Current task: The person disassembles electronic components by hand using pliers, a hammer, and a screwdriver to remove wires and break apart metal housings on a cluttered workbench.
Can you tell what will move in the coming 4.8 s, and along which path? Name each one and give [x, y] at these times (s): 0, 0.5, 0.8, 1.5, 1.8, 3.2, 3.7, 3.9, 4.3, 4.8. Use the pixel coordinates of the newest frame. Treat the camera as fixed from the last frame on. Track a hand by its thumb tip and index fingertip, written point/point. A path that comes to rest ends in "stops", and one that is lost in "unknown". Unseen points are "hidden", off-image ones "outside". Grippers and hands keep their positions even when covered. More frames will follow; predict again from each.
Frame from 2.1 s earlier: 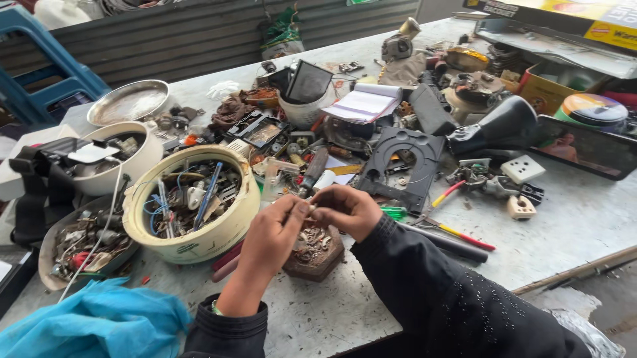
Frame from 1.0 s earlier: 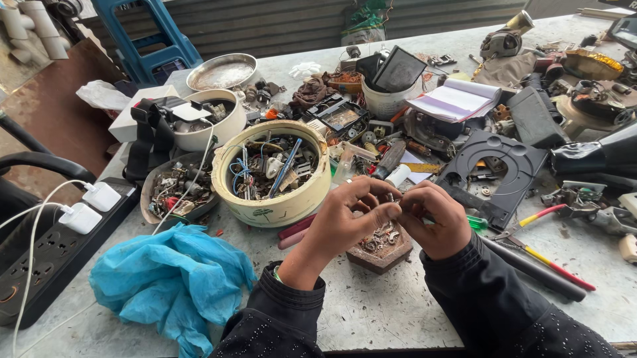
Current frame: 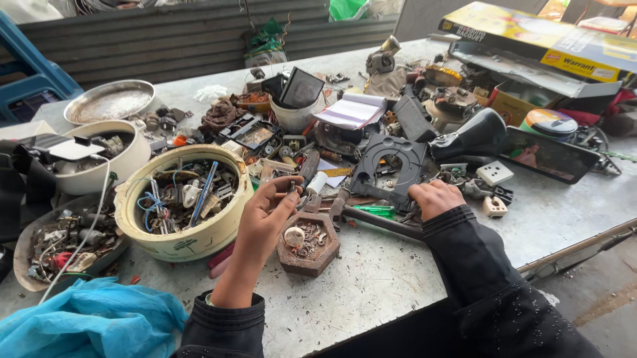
pliers with red and yellow handles: [428, 202] [432, 194] [355, 170] [308, 191] [310, 191] stops
small metal electrical component: [297, 189] [287, 201] [312, 200] [295, 193] [298, 192] [270, 179] [283, 182] [287, 182] [293, 185] [284, 179]
left hand: [295, 196]/[301, 182] [282, 204]/[290, 196] [312, 207]/[310, 194] [293, 195]/[299, 198] [292, 195]/[293, 184] [267, 182]/[263, 171] [284, 190]/[276, 176] [291, 191]/[282, 180] [293, 192]/[285, 183] [281, 186]/[277, 178]
right hand: [426, 203]/[416, 198] [430, 187]/[423, 183] [364, 178]/[356, 169] [319, 234]/[296, 202] [313, 229]/[300, 189] [321, 207]/[323, 163] [318, 210]/[324, 165] [316, 212]/[321, 167] [316, 213]/[320, 175] [315, 208]/[320, 192]

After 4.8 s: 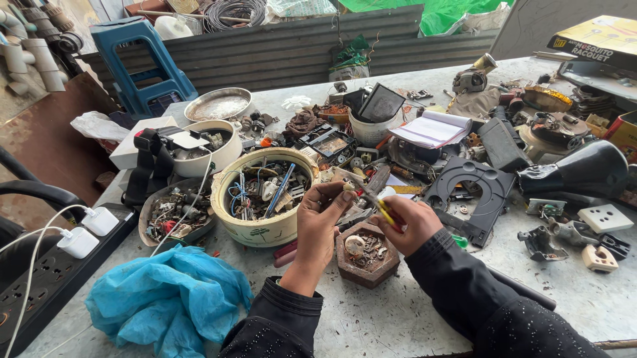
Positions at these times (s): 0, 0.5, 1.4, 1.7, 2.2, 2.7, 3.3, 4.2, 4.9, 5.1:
pliers with red and yellow handles: [377, 202] [383, 201] [370, 198] [381, 196] [378, 197] [375, 198] [375, 206] [364, 209] [368, 206] [370, 204]
small metal electrical component: [349, 188] [357, 190] hidden hidden [398, 189] [374, 188] [343, 188] [346, 193] [349, 191] [353, 193]
left hand: [346, 195]/[343, 186] [347, 198]/[355, 185] [370, 212]/[375, 217] [374, 219]/[371, 225] [366, 205]/[378, 200] [380, 211]/[383, 209] [344, 193]/[342, 181] [343, 199]/[342, 185] stops
right hand: [376, 221]/[384, 206] [377, 216]/[395, 200] [377, 232]/[369, 208] [393, 218]/[402, 199] [401, 204]/[397, 187] [372, 252]/[382, 201] [382, 249]/[383, 206] [381, 253]/[370, 188] [386, 242]/[370, 187] [389, 237]/[372, 187]

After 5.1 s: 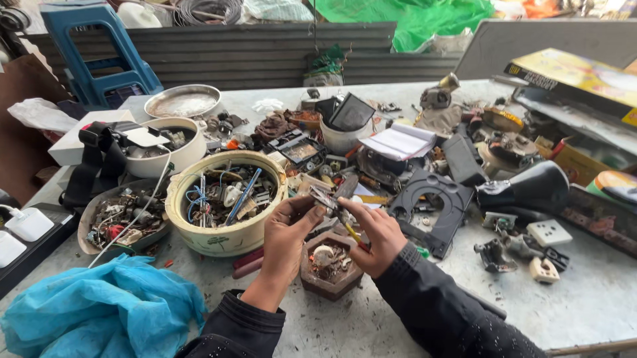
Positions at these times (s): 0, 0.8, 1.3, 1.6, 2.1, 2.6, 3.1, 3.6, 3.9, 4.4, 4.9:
left hand: [317, 209]/[316, 198] [316, 209]/[317, 197] [306, 201]/[314, 195] [303, 205]/[313, 199] [310, 212]/[313, 200] [305, 209]/[308, 197] [305, 208]/[310, 194] [306, 206]/[310, 195] stops
right hand: [358, 249]/[343, 198] [353, 237]/[342, 202] [341, 239]/[351, 190] [347, 246]/[351, 196] [347, 245]/[347, 201] [345, 240]/[347, 202] [346, 244]/[350, 199] [346, 249]/[347, 202] stops

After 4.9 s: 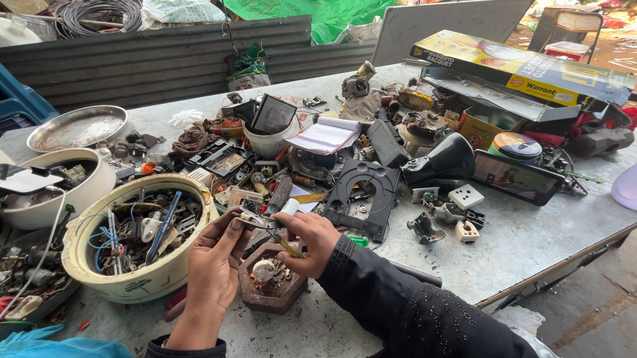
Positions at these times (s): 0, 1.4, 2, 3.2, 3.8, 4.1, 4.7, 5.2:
left hand: [234, 223]/[237, 212] [232, 222]/[229, 206] [245, 223]/[242, 213] stops

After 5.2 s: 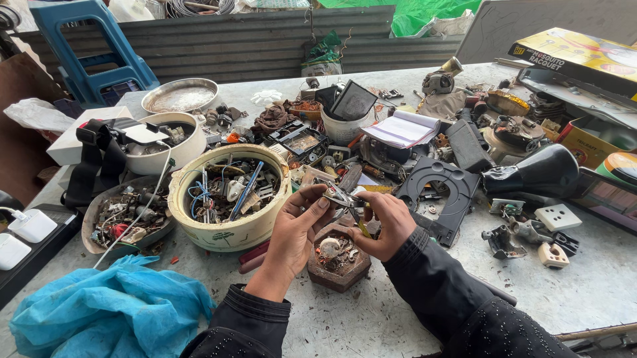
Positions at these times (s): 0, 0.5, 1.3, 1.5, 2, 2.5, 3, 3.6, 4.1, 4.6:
pliers with red and yellow handles: [352, 209] [353, 210] [357, 210] [355, 208] [367, 206] [366, 207] [361, 209] [358, 207] [355, 214] [351, 215]
small metal electrical component: [330, 194] [336, 199] [334, 195] [333, 195] [347, 194] [346, 197] [340, 197] [333, 195] [333, 202] [332, 205]
left hand: [322, 201]/[324, 190] [331, 206]/[329, 193] [322, 198]/[330, 190] [322, 197]/[331, 190] [335, 199]/[342, 192] [340, 204]/[336, 189] [334, 203]/[336, 191] [322, 196]/[330, 188] [322, 198]/[330, 198] [321, 202]/[329, 200]

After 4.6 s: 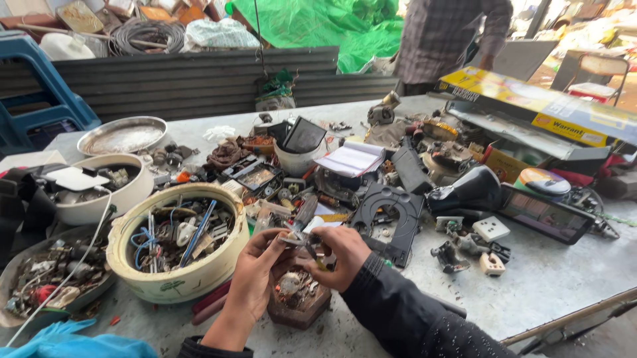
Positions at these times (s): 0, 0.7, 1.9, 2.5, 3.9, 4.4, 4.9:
left hand: [279, 238]/[287, 234] [289, 244]/[291, 230] [275, 235]/[285, 227] [266, 232]/[277, 228] [280, 234]/[293, 225] [274, 235]/[284, 229] [280, 235]/[284, 227]

